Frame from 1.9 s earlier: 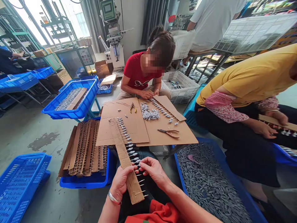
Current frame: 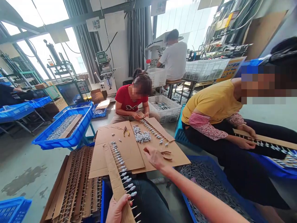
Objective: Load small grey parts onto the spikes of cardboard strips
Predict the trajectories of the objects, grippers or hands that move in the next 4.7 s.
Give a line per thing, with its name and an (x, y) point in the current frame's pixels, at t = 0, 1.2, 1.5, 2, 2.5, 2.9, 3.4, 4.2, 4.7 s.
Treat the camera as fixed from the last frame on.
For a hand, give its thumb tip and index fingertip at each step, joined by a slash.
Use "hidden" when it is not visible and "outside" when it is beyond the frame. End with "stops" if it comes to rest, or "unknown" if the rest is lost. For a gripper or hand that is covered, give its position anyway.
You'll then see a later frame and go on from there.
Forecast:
small grey part: (134, 194) (133, 185) stops
left hand: (128, 194)/(125, 193) (130, 191)/(130, 187) (130, 192)/(130, 187) (130, 193)/(130, 188) (132, 192)/(130, 188) (132, 192)/(128, 187) (132, 194)/(128, 188) (128, 190)/(126, 191) (130, 191)/(127, 191)
right hand: (146, 152)/(144, 153) (138, 190)/(136, 192) (137, 189)/(136, 192) (136, 189)/(135, 191) (135, 190)/(136, 191) (135, 190)/(136, 192) (133, 193)/(135, 195) (135, 188)/(138, 189) (133, 193)/(135, 195)

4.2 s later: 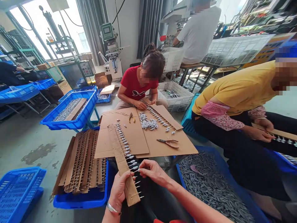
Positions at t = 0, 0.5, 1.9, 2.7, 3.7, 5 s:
left hand: (131, 170)/(129, 170) (132, 171)/(130, 171) (133, 176)/(133, 174) (134, 176)/(134, 174) (136, 178)/(132, 174) (130, 174)/(130, 174)

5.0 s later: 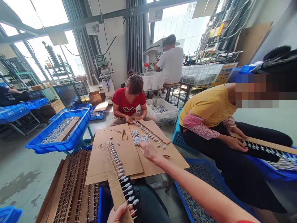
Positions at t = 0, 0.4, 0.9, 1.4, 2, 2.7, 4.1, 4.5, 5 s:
spiked cardboard strip: (115, 185) (117, 191) (117, 190) stops
small grey part: hidden hidden (142, 194) (140, 211) (140, 212) (139, 213) (138, 211) stops
left hand: (126, 202)/(126, 203) (125, 205)/(129, 209) (133, 215)/(133, 210) (133, 216)/(133, 209) (133, 216)/(133, 210) (136, 216)/(132, 212) (130, 205)/(130, 208) stops
right hand: (141, 149)/(139, 150) (144, 143)/(142, 144) (143, 190)/(142, 192) (142, 211)/(140, 215) (142, 211)/(141, 216) (140, 213)/(139, 216) (136, 202)/(137, 206) stops

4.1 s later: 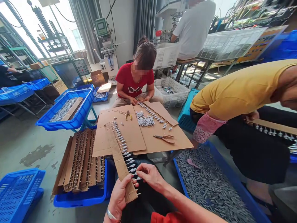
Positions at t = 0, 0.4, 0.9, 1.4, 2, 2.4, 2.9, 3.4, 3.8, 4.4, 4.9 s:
small grey part: hidden hidden hidden hidden (147, 171) (142, 182) stops
right hand: (137, 171)/(138, 174) (137, 172)/(137, 175) (137, 170)/(137, 174) (147, 126)/(143, 126) (147, 168)/(146, 167) (143, 180)/(143, 181) (142, 178)/(143, 182) (142, 178)/(143, 182) (140, 179)/(141, 183) (138, 180)/(142, 186) (140, 180)/(143, 185)

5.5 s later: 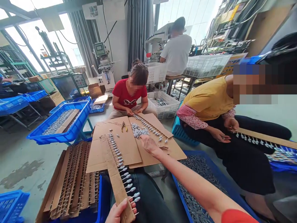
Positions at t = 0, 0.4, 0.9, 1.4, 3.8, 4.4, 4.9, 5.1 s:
small grey part: hidden hidden (145, 186) (143, 208) (139, 205) stops
small grey part: hidden hidden hidden hidden hidden (139, 135) (146, 211) (145, 210)
left hand: (127, 197)/(130, 198) (128, 199)/(131, 199) (133, 204)/(133, 201) (138, 208)/(135, 203) (130, 202)/(134, 204) (138, 211)/(137, 208) (140, 213)/(140, 210) (140, 213)/(140, 210)
right hand: (143, 139)/(140, 140) (141, 138)/(139, 139) (147, 181)/(145, 182) (143, 201)/(145, 202) (136, 135)/(136, 135) (138, 137)/(137, 137) (148, 208)/(146, 214) (146, 209)/(144, 213)

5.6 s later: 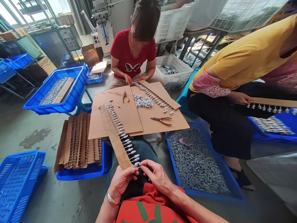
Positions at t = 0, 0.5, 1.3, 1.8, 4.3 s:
small grey part: (129, 146) (129, 145) (129, 146) (129, 146) (123, 139)
small grey part: (130, 149) (130, 149) (130, 149) (130, 150) (126, 141)
small grey part: (133, 152) (133, 152) (133, 152) (133, 153) (128, 144)
small grey part: (136, 155) (136, 156) (136, 156) (136, 156) (130, 146)
small grey part: (137, 159) (136, 159) (136, 159) (136, 160) (131, 149)
small grey part: (137, 164) (137, 163) (136, 163) (136, 164) (133, 152)
left hand: (136, 169)/(137, 167) (136, 169)/(136, 167) (136, 169)/(135, 166) (135, 171)/(133, 171) (114, 140)/(114, 138)

